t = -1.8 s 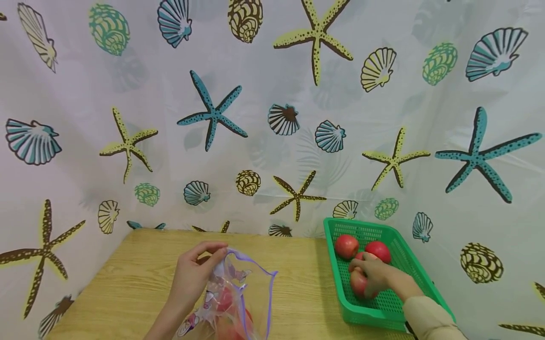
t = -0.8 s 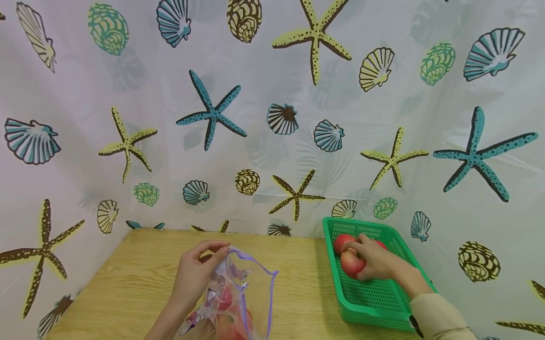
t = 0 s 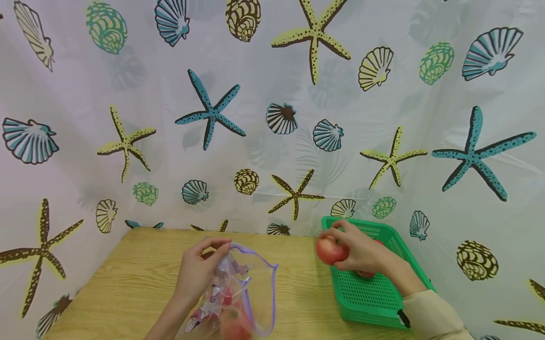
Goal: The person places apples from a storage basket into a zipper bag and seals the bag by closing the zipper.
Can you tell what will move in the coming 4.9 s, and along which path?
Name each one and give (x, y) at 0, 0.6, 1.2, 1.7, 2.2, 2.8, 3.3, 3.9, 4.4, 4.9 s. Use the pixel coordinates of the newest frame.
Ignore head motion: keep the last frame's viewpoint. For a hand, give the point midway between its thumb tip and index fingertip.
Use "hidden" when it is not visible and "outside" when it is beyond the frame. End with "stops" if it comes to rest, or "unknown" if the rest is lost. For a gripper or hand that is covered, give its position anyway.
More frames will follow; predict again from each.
clear zipper bag with purple seal: (235, 298) (235, 297) (235, 298) (231, 299) (228, 299) (224, 295) (225, 289) (238, 279) stops
red-yellow apple: (331, 249) (311, 247) (280, 257) (261, 268) (247, 264) (239, 272) (228, 289) stops
left hand: (235, 239) (235, 237) (236, 237) (234, 236) (234, 241) (221, 236) (215, 234) (214, 232) (221, 236) (215, 233)
right hand: (326, 247) (307, 247) (280, 257) (266, 268) (253, 263) (247, 265) (265, 268) (278, 252) (278, 247) (276, 248)

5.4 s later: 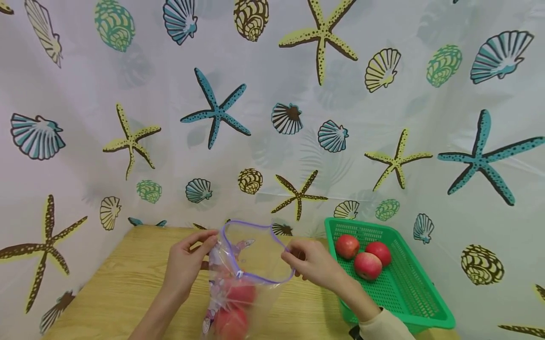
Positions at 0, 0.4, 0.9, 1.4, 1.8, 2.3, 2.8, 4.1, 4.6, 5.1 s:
pinkish red apple: (368, 265) (368, 265) (368, 265) (368, 265) (368, 265) (366, 264) (361, 271) (361, 275) (358, 264) (349, 254)
right hand: (284, 254) (286, 256) (304, 245) (325, 235) (344, 236) (358, 252) (354, 261) (353, 270) (349, 260) (342, 253)

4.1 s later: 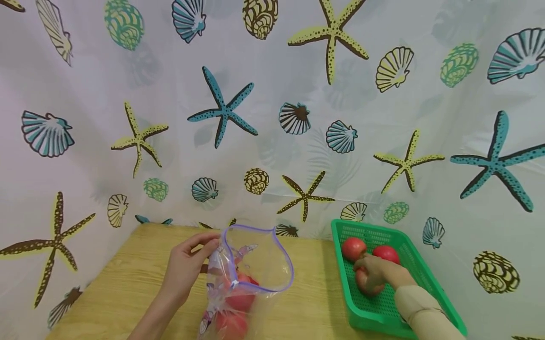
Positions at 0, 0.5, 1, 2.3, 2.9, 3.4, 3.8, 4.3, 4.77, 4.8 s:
clear zipper bag with purple seal: (245, 282) (246, 285) (245, 287) (248, 289) (247, 289) (246, 290) (242, 293) stops
pinkish red apple: (369, 280) (366, 268) (357, 257) (325, 239) (304, 238) (280, 252) (261, 258) (256, 260) (253, 316) (253, 316)
right hand: (360, 273) (356, 263) (349, 255) (319, 239) (299, 240) (274, 253) (257, 258) (252, 260) stops

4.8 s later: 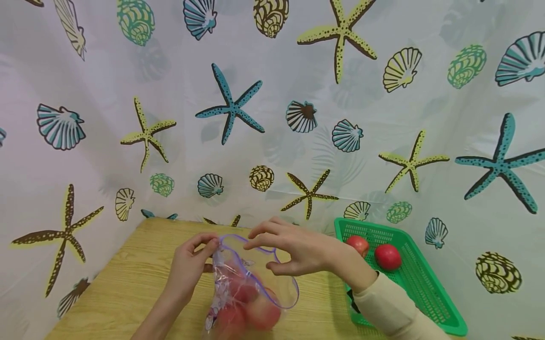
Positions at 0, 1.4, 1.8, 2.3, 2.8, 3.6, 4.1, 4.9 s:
red-orange apple: (358, 246) (358, 246) (358, 246) (354, 242) (353, 242) (354, 254) (353, 261) (361, 255)
right hand: (260, 252) (323, 236) (335, 236) (346, 240) (349, 242) (348, 255) (345, 260) (353, 257)

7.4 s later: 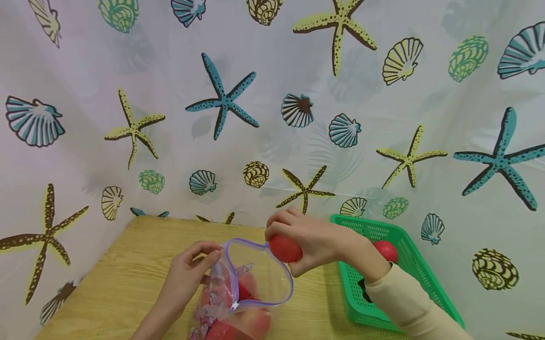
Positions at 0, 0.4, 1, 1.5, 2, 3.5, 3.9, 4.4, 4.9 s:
red-orange apple: (286, 246) (263, 259) (248, 302) stops
dark red apple: (385, 252) (385, 252) (385, 252) (385, 252) hidden hidden (365, 251) (362, 260) (360, 267)
right hand: (279, 250) (258, 261) (258, 257) (280, 257) (311, 240) unknown

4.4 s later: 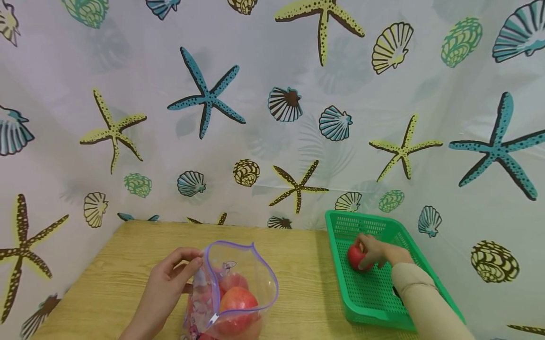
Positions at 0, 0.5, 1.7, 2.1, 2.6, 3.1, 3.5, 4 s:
clear zipper bag with purple seal: (231, 294) (230, 294) (229, 297) (228, 298) (225, 302) (223, 304) (231, 300) (232, 301)
dark red apple: (359, 256) (356, 263) (354, 247) (342, 242) (322, 240) (300, 242) (273, 247) (234, 278)
right hand: (355, 253) (350, 259) (348, 247) (338, 242) (320, 241) (299, 242) (273, 247) (235, 259)

